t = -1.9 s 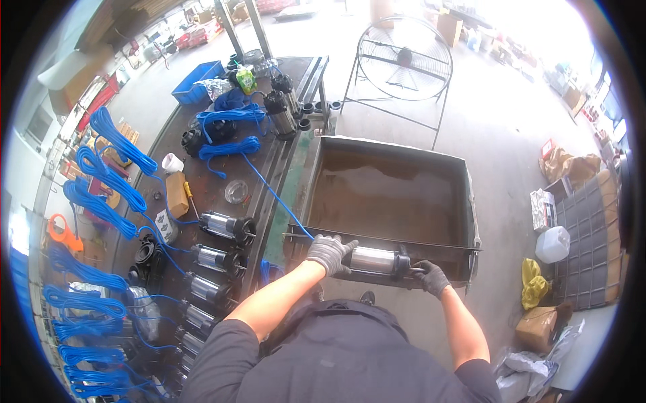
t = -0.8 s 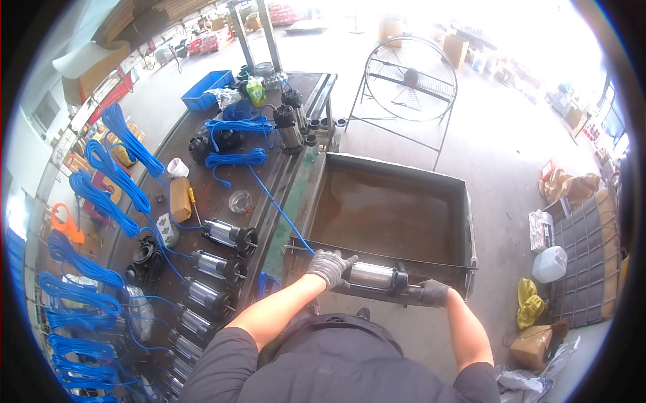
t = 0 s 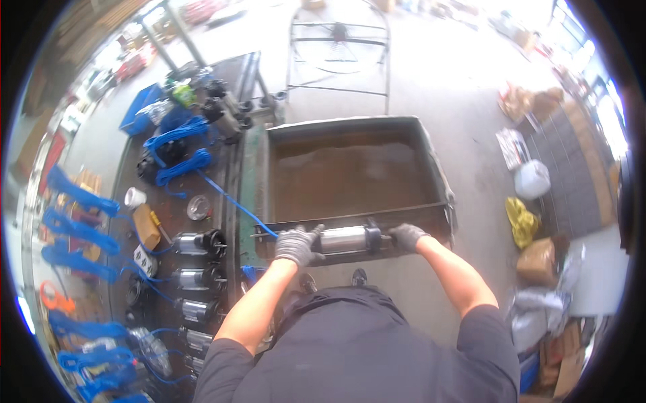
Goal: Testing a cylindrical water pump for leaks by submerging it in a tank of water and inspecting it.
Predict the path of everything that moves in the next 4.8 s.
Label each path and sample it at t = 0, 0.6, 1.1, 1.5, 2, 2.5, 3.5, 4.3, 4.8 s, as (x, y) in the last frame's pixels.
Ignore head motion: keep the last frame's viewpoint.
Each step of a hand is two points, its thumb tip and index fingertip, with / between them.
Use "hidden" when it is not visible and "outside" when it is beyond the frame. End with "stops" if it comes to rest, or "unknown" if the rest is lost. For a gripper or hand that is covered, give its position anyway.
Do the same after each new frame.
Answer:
steel and black cylindrical pump: (341, 240) (341, 238) (341, 240) (330, 238) (343, 236) (343, 235) (314, 243) (331, 245) (331, 246)
metal socket wrench: (390, 237) (448, 219) hidden hidden hidden hidden hidden hidden hidden
left hand: (323, 259)/(320, 225) (319, 261)/(317, 224) (283, 244)/(269, 232) (254, 235)/(251, 243) (285, 228)/(281, 229) (287, 233)/(282, 234) (247, 238)/(242, 233) (199, 213)/(198, 205) (197, 172)/(196, 156)
right hand: (397, 242)/(393, 241) (445, 232)/(448, 231) (373, 227)/(382, 222) (372, 229)/(372, 223) (370, 230)/(372, 226) (371, 229)/(373, 225) (351, 231)/(354, 223) (371, 237)/(364, 230) (370, 240)/(364, 232)

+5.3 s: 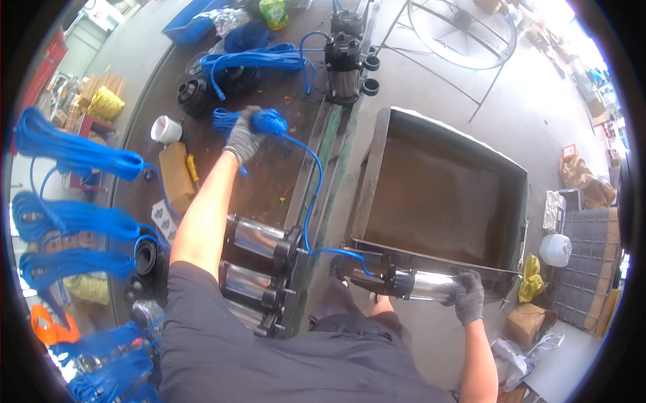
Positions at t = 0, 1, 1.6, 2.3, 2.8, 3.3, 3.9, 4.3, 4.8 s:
steel and black cylindrical pump: (426, 286) (436, 282) (295, 195) (277, 198) stops
steel and black cylindrical pump: (342, 69) (342, 69) (342, 69) (342, 69) (342, 69) (342, 69) (342, 69) (342, 69) (330, 96)
bundled blue power cable: (249, 121) hidden hidden (82, 306) (83, 77) (96, 92) (110, 85) stops
left hand: (263, 121)/(263, 113) outside outside (227, 308)/(226, 314) (151, 98)/(154, 83) (150, 123)/(150, 110) (291, 91)/(285, 105) (330, 34)/(329, 39) (310, 62)/(321, 68)
right hand: (460, 286)/(459, 279) (466, 289)/(459, 282) (342, 190)/(338, 189) (356, 210)/(357, 198) (484, 264)/(478, 261) (476, 284)/(468, 280) (435, 232)/(435, 234) (432, 230)/(432, 235) (430, 232)/(430, 237)

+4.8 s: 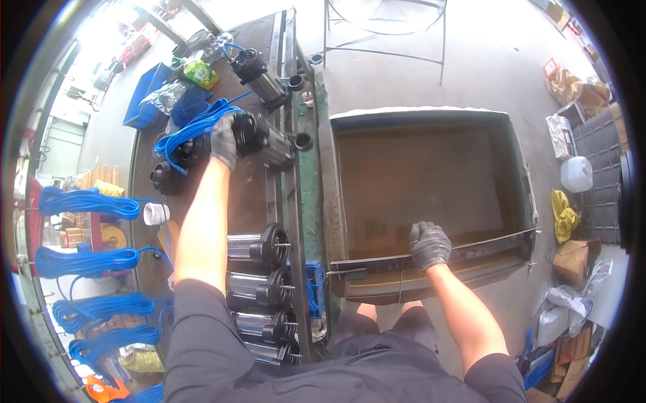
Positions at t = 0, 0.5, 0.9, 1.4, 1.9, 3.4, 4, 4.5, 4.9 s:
steel and black cylindrical pump: (262, 138) (268, 191) (314, 235) (398, 272) (432, 269) (436, 270) (434, 267) (429, 269) (423, 267)
bundled blue power cable: (194, 127) (194, 127) (199, 149) (243, 201) (239, 198) (213, 200) (243, 320) (274, 316) (284, 317)
left hand: (230, 117)/(243, 116) (214, 170)/(242, 181) (210, 214)/(256, 246) (330, 294)/(353, 315) (366, 264)/(378, 271) (210, 215)/(225, 209) (280, 311)/(270, 306) (304, 313)/(307, 314) (397, 285)/(375, 271)
right hand: (415, 227)/(419, 230) (414, 225)/(418, 227) (414, 222)/(417, 221) (447, 261)/(439, 251) (474, 269)/(475, 256) (472, 264)/(471, 256) (471, 263)/(468, 256) (465, 264)/(466, 254) (480, 267)/(480, 257)

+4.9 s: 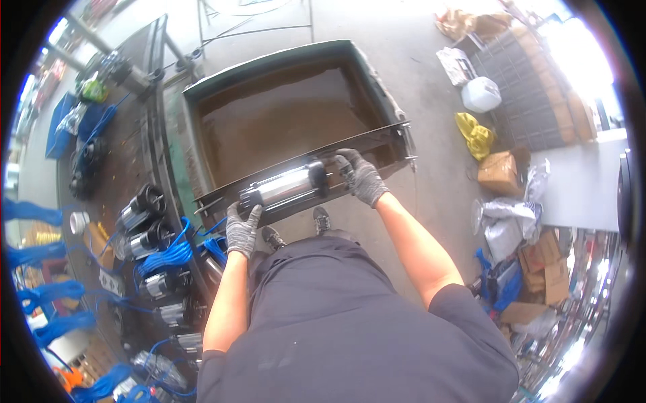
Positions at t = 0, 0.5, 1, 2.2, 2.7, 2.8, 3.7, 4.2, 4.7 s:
steel and black cylindrical pump: (285, 187) (280, 186) (279, 188) (272, 190) stops
metal socket wrench: hidden (404, 147) (347, 170) (327, 177) (333, 173) (328, 176) stops
right hand: (335, 167)/(339, 162) (402, 161)/(411, 155) (363, 168)/(359, 168) (333, 165)/(335, 168) (337, 172)/(335, 178) (334, 167)/(338, 181) (331, 165)/(327, 169) (330, 166)/(328, 174) (334, 172)/(332, 172)

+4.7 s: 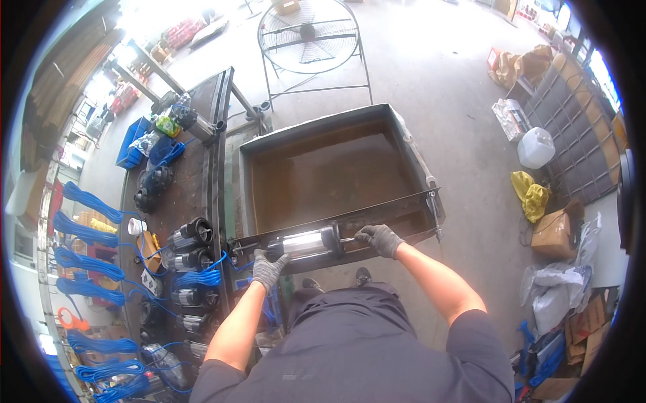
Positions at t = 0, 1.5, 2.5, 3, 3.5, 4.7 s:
air nozzle gun with hose: hidden (378, 239) (372, 241) (421, 216) (438, 198) hidden
left hand: (289, 258)/(265, 250) (289, 257)/(268, 252) (288, 258)/(265, 252) (288, 258)/(268, 254) (292, 257)/(272, 253) (254, 249)/(252, 245)
right hand: (357, 236)/(358, 236) (383, 226)/(381, 229) (375, 231)/(372, 234) (416, 212)/(417, 208) (430, 195)/(437, 190) (323, 218)/(328, 218)

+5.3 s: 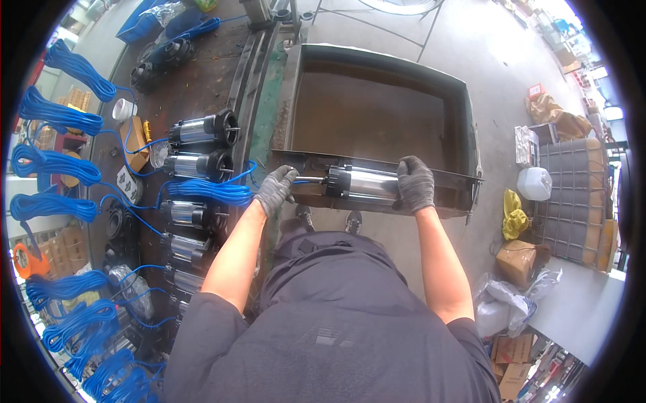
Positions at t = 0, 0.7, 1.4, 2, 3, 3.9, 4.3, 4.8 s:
left hand: (296, 171)/(298, 174) (303, 186)/(298, 180) (300, 171)/(305, 166) (303, 177)/(302, 175) (296, 181)/(296, 173) (292, 175)/(290, 184) (291, 175)/(285, 168) (292, 176)/(291, 173)

